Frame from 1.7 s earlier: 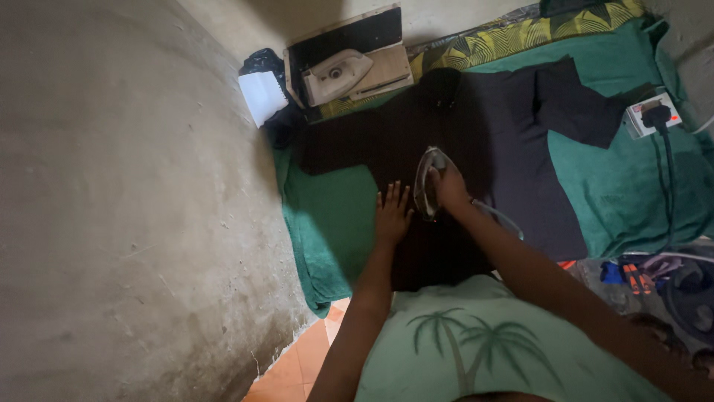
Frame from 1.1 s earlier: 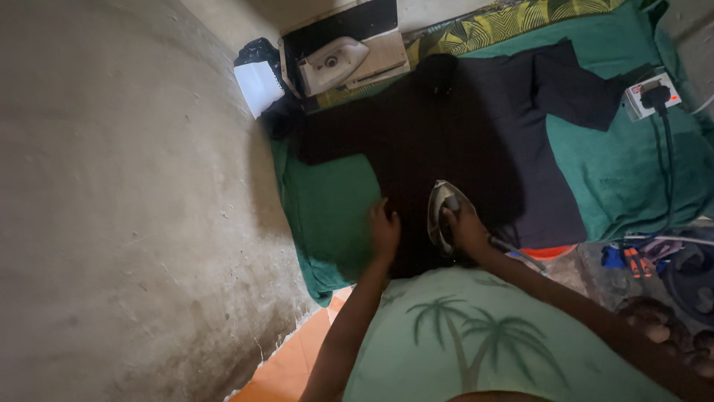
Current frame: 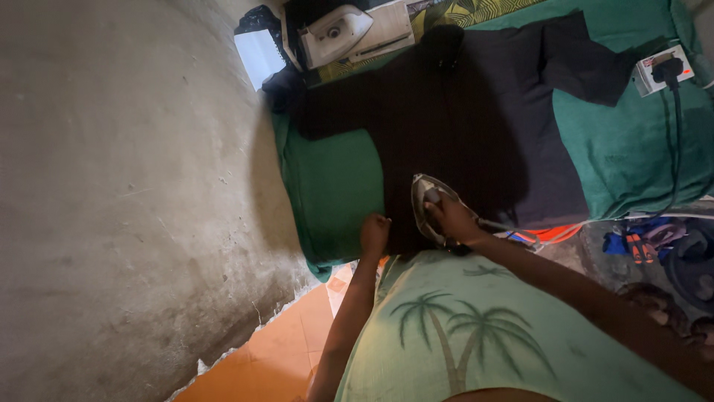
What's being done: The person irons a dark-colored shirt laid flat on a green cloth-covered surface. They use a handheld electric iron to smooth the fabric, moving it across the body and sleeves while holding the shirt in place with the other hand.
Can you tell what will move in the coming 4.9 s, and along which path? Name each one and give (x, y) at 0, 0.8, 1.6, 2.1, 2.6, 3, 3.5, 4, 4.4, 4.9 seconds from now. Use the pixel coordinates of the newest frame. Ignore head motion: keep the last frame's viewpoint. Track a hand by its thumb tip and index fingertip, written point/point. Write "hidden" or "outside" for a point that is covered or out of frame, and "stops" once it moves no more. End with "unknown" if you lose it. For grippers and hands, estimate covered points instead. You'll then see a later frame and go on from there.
silver and dark corded iron: (436, 210) (407, 210) (449, 214) (505, 209) (474, 209) (485, 204) (488, 176) (472, 143) (465, 125) (462, 112)
left hand: (391, 218)/(384, 221) (391, 231)/(384, 235) (394, 235)/(387, 236) stops
right hand: (427, 205)/(435, 198) (394, 214)/(395, 197) (446, 238)/(438, 222) (505, 225)/(494, 211) (459, 223)/(453, 205) (474, 210)/(473, 193) (488, 163)/(496, 149) (471, 121)/(479, 111) (467, 105)/(475, 103) (464, 88)/(474, 93)

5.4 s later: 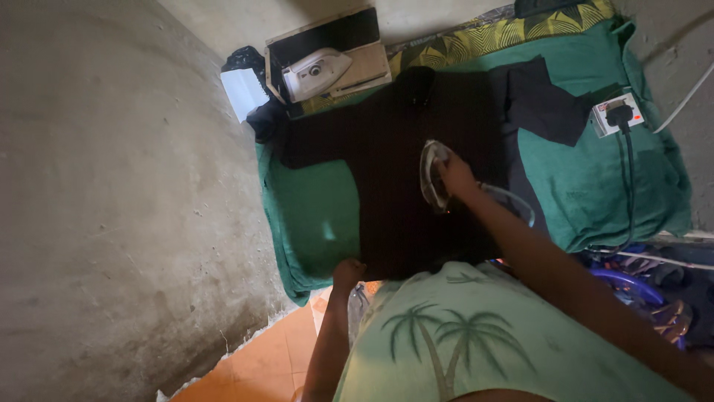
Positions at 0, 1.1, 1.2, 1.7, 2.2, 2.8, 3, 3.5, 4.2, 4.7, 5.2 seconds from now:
silver and dark corded iron: (438, 175) (431, 177) (428, 168) (423, 140) (423, 137) (436, 190) (441, 213) (418, 216) (386, 204) (383, 221) (376, 216)
left hand: (369, 262)/(363, 267) (364, 230)/(360, 234) (365, 228)/(361, 232) (365, 228)/(359, 228) (367, 228)/(361, 229) (365, 228)/(359, 228) (363, 230)/(357, 230) (364, 227)/(357, 230) (362, 229)/(356, 230) (362, 230)/(358, 230) (370, 243)/(365, 246)
right hand: (436, 159)/(448, 151) (430, 162)/(441, 155) (426, 149)/(438, 143) (423, 118)/(433, 120) (424, 116)/(432, 121) (433, 174)/(444, 166) (435, 202)/(446, 190) (409, 206)/(421, 196) (379, 189)/(385, 181) (377, 211)/(387, 201) (371, 204)/(378, 193)

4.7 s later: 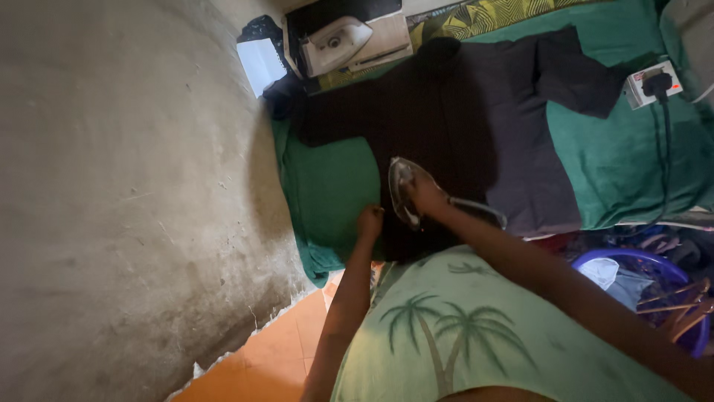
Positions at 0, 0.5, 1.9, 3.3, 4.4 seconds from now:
silver and dark corded iron: (408, 193) (403, 187) (442, 203) (415, 110) (403, 97)
left hand: (385, 204)/(381, 203) (391, 218)/(386, 221) (412, 189)/(403, 166) (372, 198)/(330, 179) (371, 196)/(329, 177)
right hand: (404, 182)/(412, 173) (398, 174)/(404, 164) (439, 193)/(454, 184) (414, 84)/(428, 85) (396, 72)/(407, 73)

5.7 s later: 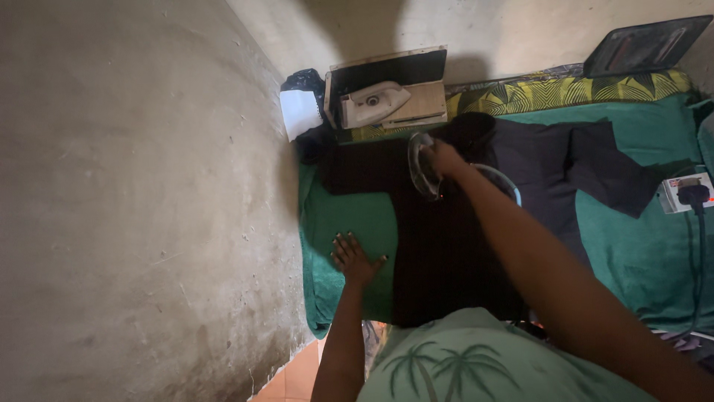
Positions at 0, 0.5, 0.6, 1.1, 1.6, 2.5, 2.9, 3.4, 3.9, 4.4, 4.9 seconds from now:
silver and dark corded iron: (425, 166) (419, 162) (421, 172) (436, 242) (414, 216) (400, 224) (418, 270) (485, 296) (516, 276) (499, 213) (509, 240)
left hand: (386, 258)/(347, 233) (384, 259)/(345, 234) (384, 258)/(345, 234) (383, 260)/(343, 236) (380, 260)/(343, 237) (381, 258)/(343, 236) (379, 255)/(345, 234) (382, 253)/(357, 234) (429, 281)/(410, 249) (424, 278)/(409, 251) (420, 277)/(389, 255)
right hand: (421, 147)/(430, 146) (415, 142)/(428, 140) (417, 148)/(427, 143) (434, 229)/(444, 222) (410, 199)/(419, 186) (395, 209)/(401, 193) (407, 268)/(413, 256) (477, 304)/(479, 282) (519, 264)/(530, 251) (502, 196)/(515, 189) (509, 227)/(519, 214)

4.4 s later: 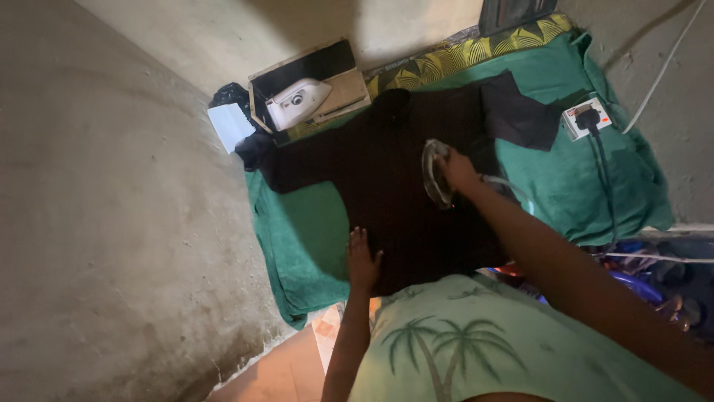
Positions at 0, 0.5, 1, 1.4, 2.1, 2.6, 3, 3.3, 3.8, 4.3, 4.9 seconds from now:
silver and dark corded iron: (440, 174) (453, 196) (445, 177) (444, 172) (447, 177) (471, 200) (493, 198) (507, 219) (493, 174) (502, 196) (487, 205)
left hand: (382, 249)/(363, 228) (379, 250)/(346, 236) stops
right hand: (436, 157)/(449, 149) (449, 184)/(457, 171) (441, 159)/(452, 153) (440, 156)/(452, 149) (444, 160)/(455, 155) (468, 188)/(478, 177) (489, 184)/(497, 177) (507, 208)/(515, 200) (493, 153)/(508, 153) (506, 180)/(519, 179) (483, 196)/(486, 178)

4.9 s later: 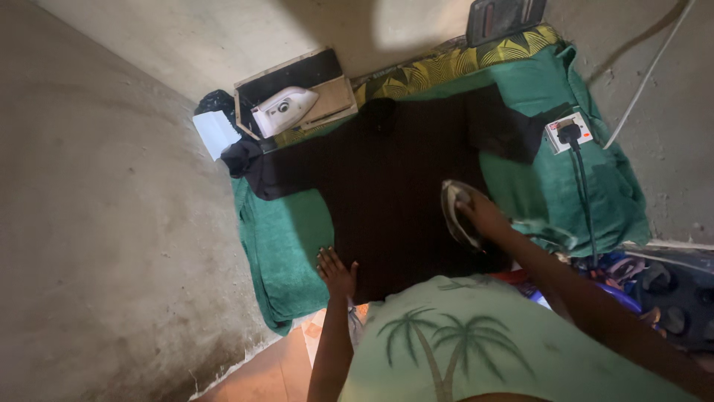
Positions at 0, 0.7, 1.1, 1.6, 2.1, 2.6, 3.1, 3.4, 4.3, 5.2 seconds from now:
silver and dark corded iron: (463, 214) (436, 164) (442, 216) (416, 173) (423, 196) (411, 165) (416, 175) (409, 162) (407, 163) (425, 195)
right hand: (458, 205)/(462, 186) (433, 146)/(444, 139) (435, 207)/(443, 192) (412, 157)/(424, 150) (417, 185)/(423, 169) (403, 147)/(415, 141) (407, 161)/(417, 153) (398, 149)/(411, 142) (396, 148)/(408, 141) (425, 179)/(437, 175)

